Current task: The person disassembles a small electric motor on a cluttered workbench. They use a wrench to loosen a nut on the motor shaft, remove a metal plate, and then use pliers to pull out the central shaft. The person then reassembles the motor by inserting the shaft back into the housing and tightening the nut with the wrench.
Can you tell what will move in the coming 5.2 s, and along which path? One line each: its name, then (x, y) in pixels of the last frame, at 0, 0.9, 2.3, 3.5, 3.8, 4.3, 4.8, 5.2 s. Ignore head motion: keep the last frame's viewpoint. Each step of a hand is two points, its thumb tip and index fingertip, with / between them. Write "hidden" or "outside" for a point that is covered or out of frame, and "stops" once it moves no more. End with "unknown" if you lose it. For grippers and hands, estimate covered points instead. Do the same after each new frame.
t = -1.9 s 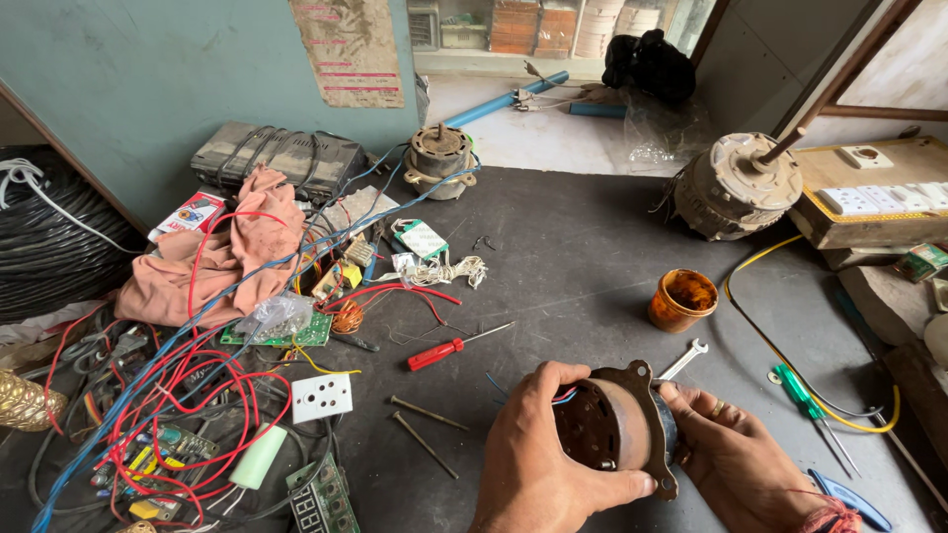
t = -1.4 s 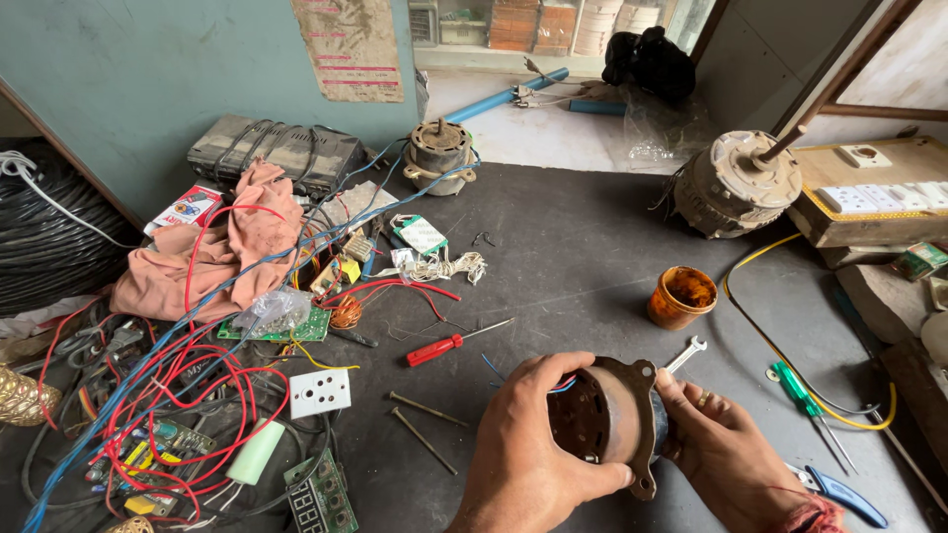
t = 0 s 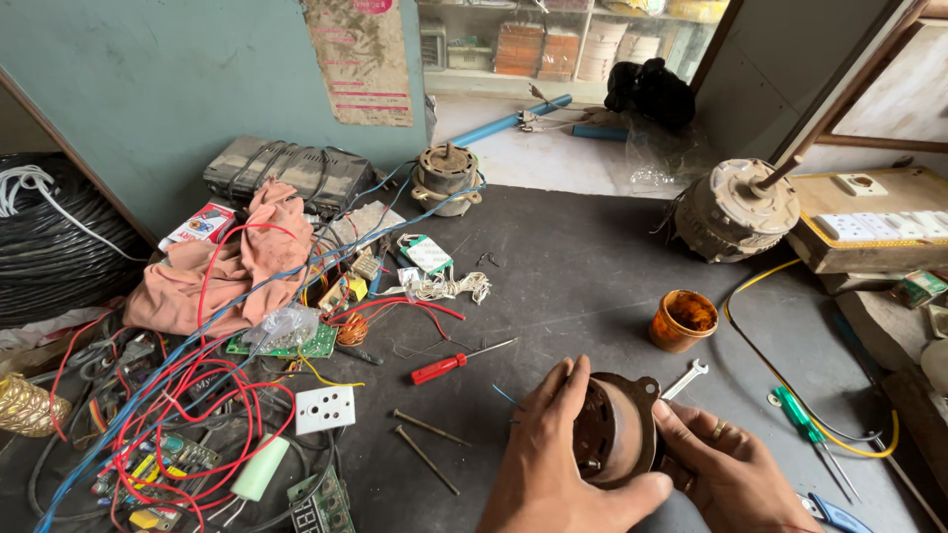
small rusty electric motor: (615, 429) (609, 438) (587, 411) (586, 409) (586, 410) (580, 410) stops
red-handled pliers: hidden hidden (723, 464) (678, 445) (684, 436) (666, 444) (686, 440) (665, 434)
left hand: (647, 482)/(571, 359) (630, 485)/(580, 365) (627, 452)/(542, 362) (639, 449)/(538, 380) (638, 448)/(540, 380) (635, 444)/(533, 375) stops
right hand: (674, 416)/(649, 412) (665, 414)/(659, 445) (729, 505)/(761, 472) (691, 468)/(676, 454) (682, 471)/(665, 464) (686, 472)/(667, 453) (689, 464)/(654, 456) (684, 473)/(663, 459)

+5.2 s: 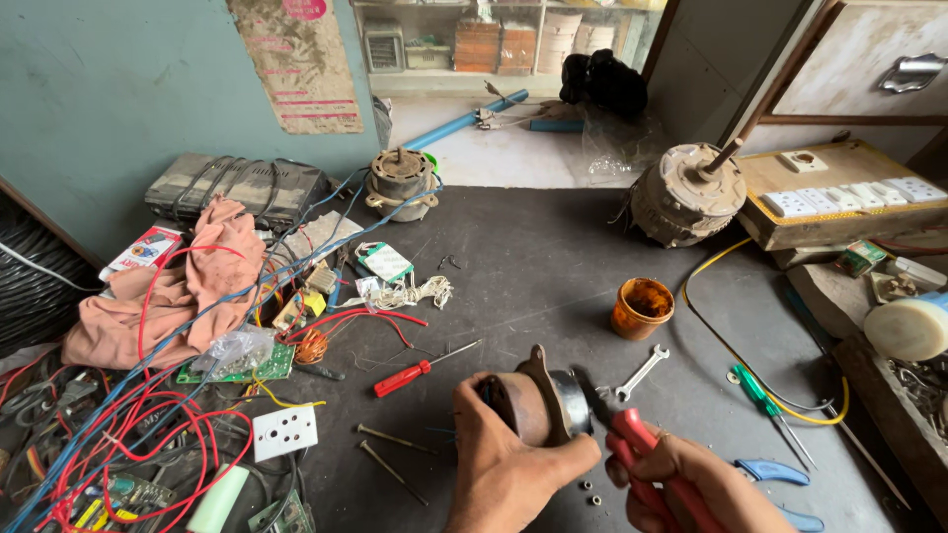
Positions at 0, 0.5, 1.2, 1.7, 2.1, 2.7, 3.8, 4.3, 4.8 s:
small rusty electric motor: (536, 406) (539, 409) (576, 439) (563, 462) (554, 459) (531, 426) (532, 410) (533, 408) (525, 401)
red-handled pliers: (625, 426) (677, 396) (704, 411) (704, 411) (704, 411) (692, 406) (700, 390) (642, 412) (670, 387)
left hand: (589, 435)/(500, 378) (590, 445)/(496, 381) (615, 500)/(539, 382) outside/(524, 396) outside/(516, 392) (592, 489)/(492, 366) (604, 472)/(489, 358) (604, 471)/(493, 352) (597, 464)/(490, 355)
right hand: (646, 464)/(627, 451) (681, 438)/(690, 386) (634, 413)/(633, 418) (624, 434)/(619, 423) (635, 430)/(622, 435) (678, 461)/(724, 381) (674, 459)/(667, 407) (665, 492)/(640, 428) (659, 467)/(665, 411)

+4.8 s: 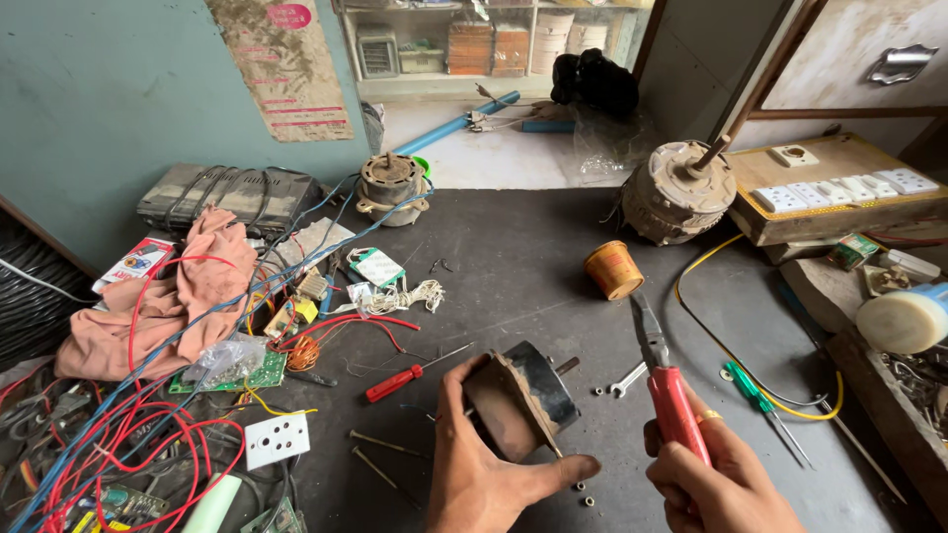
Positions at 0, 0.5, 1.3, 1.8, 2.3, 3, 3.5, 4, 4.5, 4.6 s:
small rusty electric motor: (518, 403) (524, 413) (537, 433) (533, 442) (542, 441) (543, 443) (544, 440) (558, 436) (544, 417) (544, 418)
red-handled pliers: (667, 385) (667, 406) (685, 411) (673, 418) (706, 457) (752, 528) (683, 501) (721, 395) (726, 409) (726, 409)
left hand: (590, 465)/(484, 357) (580, 476)/(494, 363) (525, 489)/(503, 387) (488, 474)/(474, 422) (558, 517)/(524, 360) (559, 516)/(520, 363) (565, 515)/(520, 361) (586, 513)/(531, 382) (598, 456)/(485, 373) (598, 453)/(489, 382)
right hand: (658, 466)/(664, 409) (684, 472)/(697, 381) (575, 474)/(582, 414) (671, 482)/(696, 402) (713, 480)/(698, 465) (626, 529)/(645, 480) outside/(687, 467) (659, 451)/(666, 420) (611, 516)/(610, 480) (631, 499)/(634, 467)

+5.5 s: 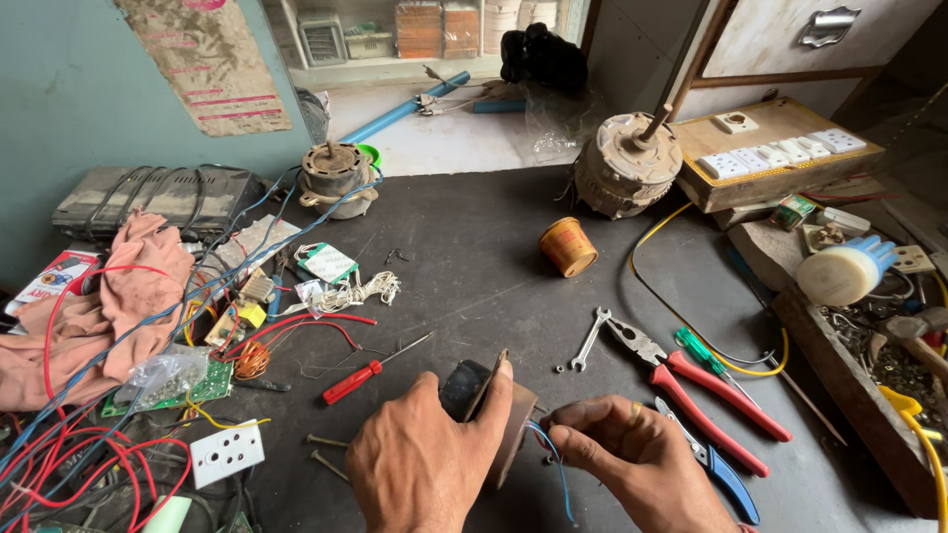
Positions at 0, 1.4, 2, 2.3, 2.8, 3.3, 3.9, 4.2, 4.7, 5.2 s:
right hand: (564, 434)/(556, 427) (548, 409)/(551, 405) (615, 374)/(576, 402) (611, 381)/(566, 408) (619, 391)/(573, 404) (625, 391)/(568, 396) (624, 417)/(571, 401) (618, 427)/(574, 402) (600, 417)/(566, 401) (552, 417)/(553, 402)

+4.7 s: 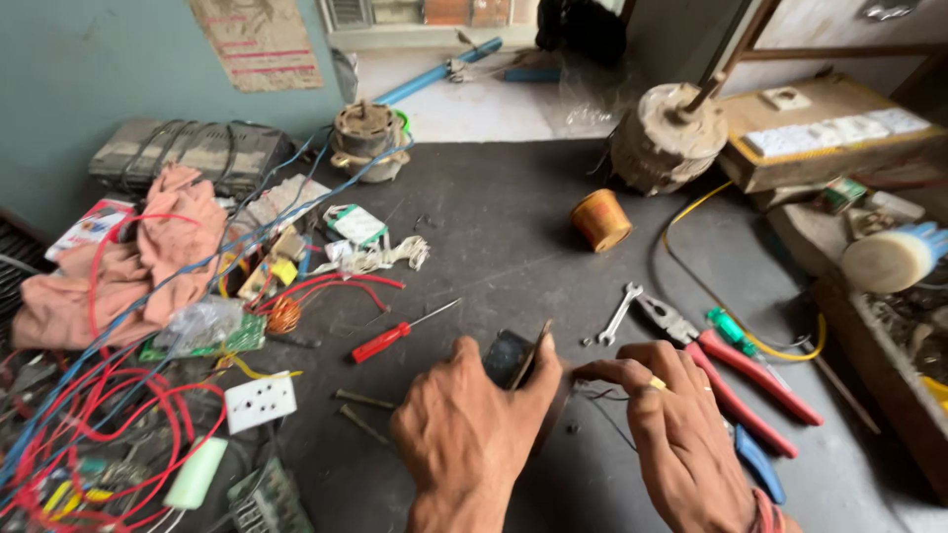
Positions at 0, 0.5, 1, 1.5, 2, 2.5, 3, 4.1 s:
long metal bolt: (364, 400) (364, 400) (364, 400) (364, 400) (364, 400) (364, 400) hidden (646, 351)
left hand: (549, 344)/(474, 373) (552, 352)/(473, 382) (550, 353)/(472, 383) (555, 355)/(473, 377) (552, 350)/(473, 369) (565, 381)/(495, 337) (391, 411)/(384, 381) (566, 414)/(428, 360)
right hand: (636, 391)/(597, 376) (580, 391)/(579, 378) (594, 385)/(584, 381) (593, 381)/(581, 375) (600, 377)/(601, 385) (621, 360)/(617, 339) (593, 384)/(591, 365) (639, 330)/(625, 313)

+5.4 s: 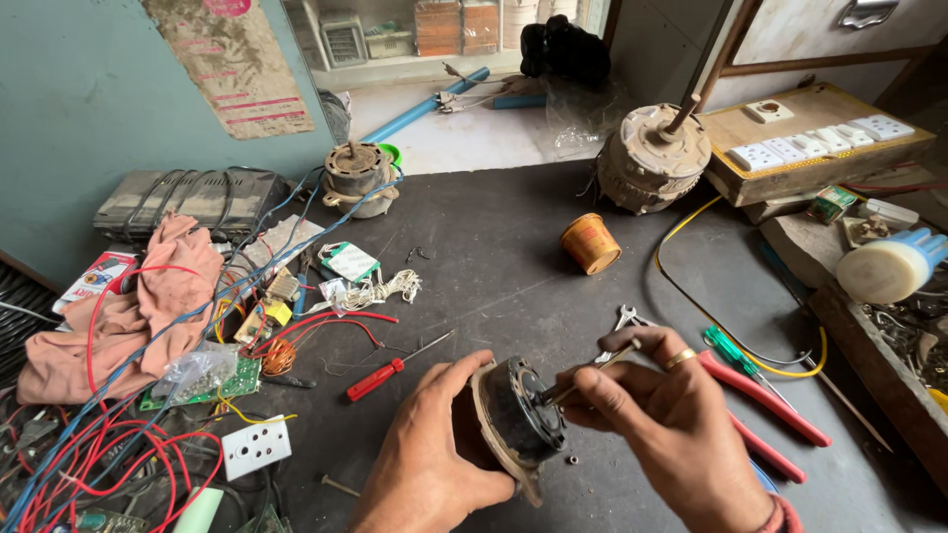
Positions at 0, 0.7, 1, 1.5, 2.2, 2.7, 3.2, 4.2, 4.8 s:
small rusty electric motor: (508, 419) (516, 429) (516, 431) (514, 435) (513, 414) (517, 407) stops
long metal bolt: (590, 373) (557, 387) (558, 393) (539, 391) hidden hidden hidden hidden hidden
left hand: (517, 479)/(488, 347) (525, 481)/(493, 354) (526, 495)/(485, 355) (526, 496)/(486, 362) (526, 488)/(461, 345) (541, 455)/(469, 342) (534, 458)/(466, 346) (517, 465)/(512, 446) (512, 479)/(498, 464)
right hand: (598, 380)/(602, 349) (571, 384)/(564, 331) (584, 384)/(561, 363) (556, 434)/(550, 398) (525, 470)/(547, 371) (584, 388)/(566, 372) (579, 391)/(558, 374) (587, 391)/(568, 374) (584, 390)/(569, 376)

